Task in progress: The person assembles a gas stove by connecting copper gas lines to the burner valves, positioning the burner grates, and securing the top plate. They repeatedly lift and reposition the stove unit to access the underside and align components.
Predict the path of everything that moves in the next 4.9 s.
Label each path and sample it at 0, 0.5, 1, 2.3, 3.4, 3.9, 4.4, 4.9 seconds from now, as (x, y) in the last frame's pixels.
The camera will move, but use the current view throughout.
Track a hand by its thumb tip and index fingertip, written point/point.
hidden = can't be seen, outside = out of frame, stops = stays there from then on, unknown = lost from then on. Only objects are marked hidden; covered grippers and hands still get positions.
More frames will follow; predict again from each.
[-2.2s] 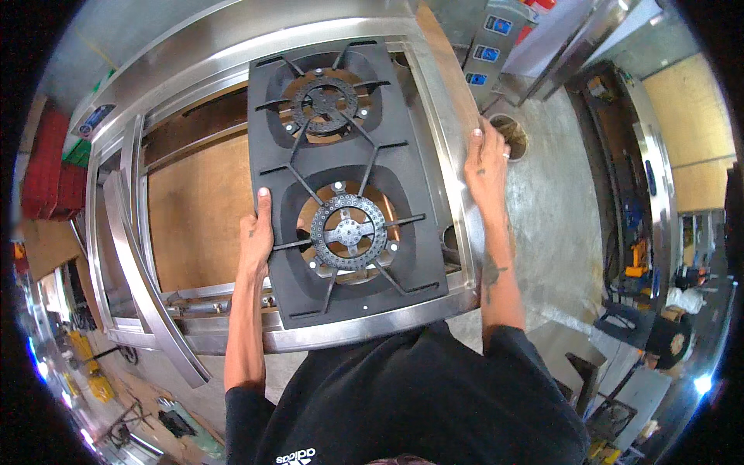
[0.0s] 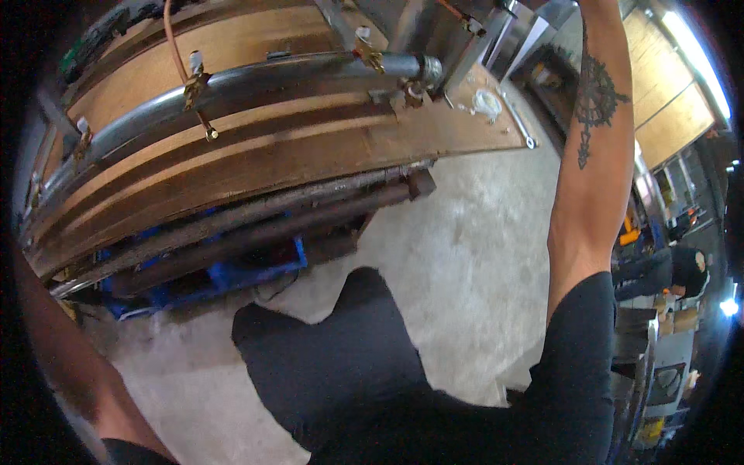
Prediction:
right hand: outside outside outside outside outside outside outside outside/(491, 27)

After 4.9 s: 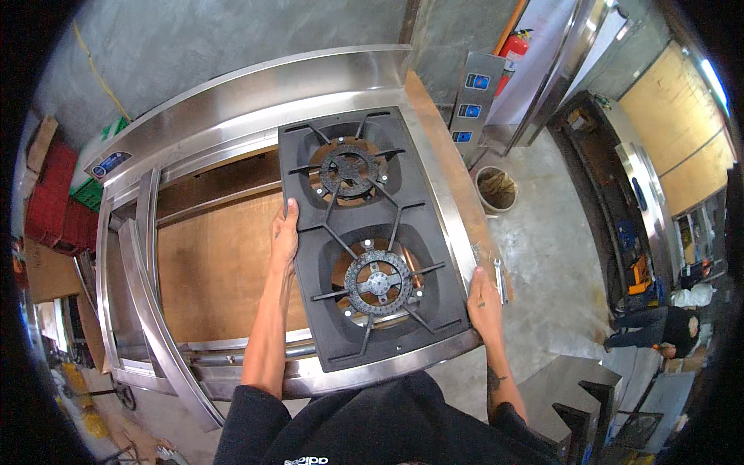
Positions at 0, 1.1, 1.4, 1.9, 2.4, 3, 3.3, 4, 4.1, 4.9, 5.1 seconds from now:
left hand: (290, 198)/(303, 196) (289, 201)/(300, 203) (287, 204)/(296, 204) (287, 201)/(295, 202) (288, 197)/(299, 203) (269, 186)/(262, 195) (228, 329)/(241, 321) (364, 421)/(355, 407) (320, 398)/(304, 383) (254, 354)/(224, 329) (262, 347)/(241, 336)
right hand: (478, 271)/(476, 277) (373, 191)/(384, 189) (370, 192)/(381, 194) (372, 191)/(382, 194) (375, 181)/(384, 181) (528, 296)/(515, 297) (491, 340)/(483, 341) (477, 362)/(484, 342) (488, 343)/(493, 322) (491, 328)/(482, 305) (494, 313)/(489, 290)

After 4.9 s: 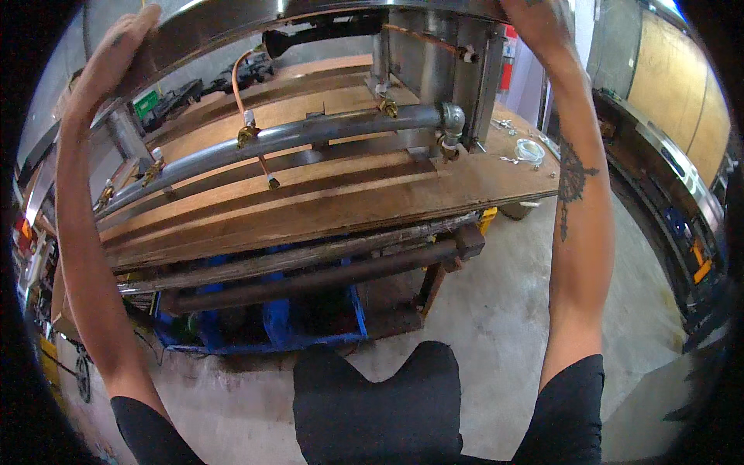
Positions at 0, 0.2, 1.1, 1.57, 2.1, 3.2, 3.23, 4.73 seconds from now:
left hand: (149, 9)/(142, 32) (162, 4)/(146, 42) (170, 4)/(162, 24) (162, 0)/(159, 37) (168, 0)/(159, 22) (261, 118)/(252, 126) (260, 115)/(252, 124) (176, 77)/(168, 140)
right hand: outside outside outside outside outside (360, 53)/(360, 44) (343, 72)/(345, 63) outside

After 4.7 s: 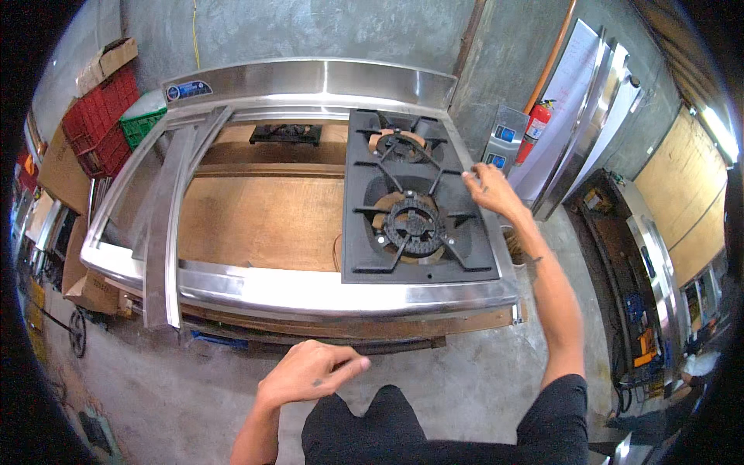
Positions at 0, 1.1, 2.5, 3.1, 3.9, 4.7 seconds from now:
black cast-iron double burner unit: (408, 180) (400, 191) (406, 164) (410, 169) (421, 179) (405, 197)
left hand: (360, 352)/(344, 354) (343, 188)/(347, 206) (361, 132)/(366, 154) (359, 135)/(367, 156) (363, 148)/(372, 175) (346, 181)/(356, 201)
right hand: (465, 175)/(476, 170) (413, 161)/(421, 173) (428, 129)/(436, 141) (424, 131)/(433, 143) (434, 139)/(446, 150) (419, 157)/(429, 171)

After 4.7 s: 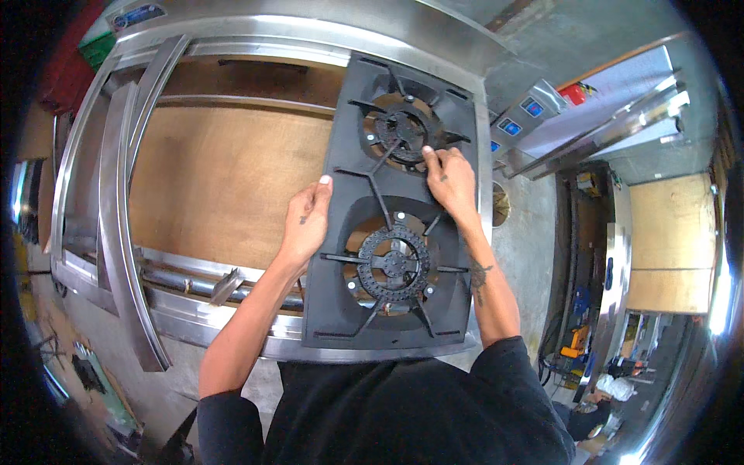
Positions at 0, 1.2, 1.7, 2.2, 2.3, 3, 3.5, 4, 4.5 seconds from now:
black cast-iron double burner unit: (396, 192) (382, 226) stops
curved copper gas tube with brass nut: hidden hidden hidden (309, 304) (309, 304) (309, 302) (309, 324) (315, 324) (315, 307)
left hand: (326, 179)/(336, 199) (295, 195)/(285, 190) (273, 296)/(253, 283) (262, 304)/(243, 291) (262, 336)/(247, 310) (315, 299)/(313, 304) (319, 322)/(316, 328) (320, 329)/(317, 330) (301, 314)/(297, 308)
right hand: (428, 150)/(434, 164) (497, 243)/(504, 227) (483, 296)/(492, 272) (495, 289)/(509, 259) (497, 296)/(504, 266) (504, 280)/(505, 251) (506, 278)/(511, 249) (507, 268)/(525, 234) (506, 269)/(524, 235)

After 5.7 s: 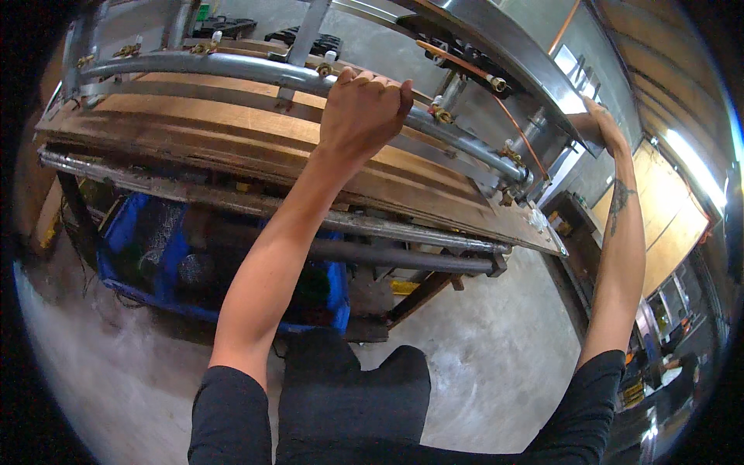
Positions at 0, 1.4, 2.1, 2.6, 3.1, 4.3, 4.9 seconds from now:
copper gas tube with end fitting: (521, 134) (521, 134) (521, 134) (521, 134) (521, 134) (527, 147) (534, 147)
left hand: (413, 85)/(390, 100) (385, 77)/(358, 87) (387, 81)/(359, 84) (374, 81)/(360, 88) (371, 82)/(362, 86) (390, 85)/(362, 95) (386, 81)/(360, 92)
right hand: (583, 97)/(576, 94) (564, 115)/(559, 112) (567, 103)/(560, 103) (570, 96)/(562, 100) (574, 89)/(566, 94) (549, 187)/(552, 182) (560, 179)/(563, 171)

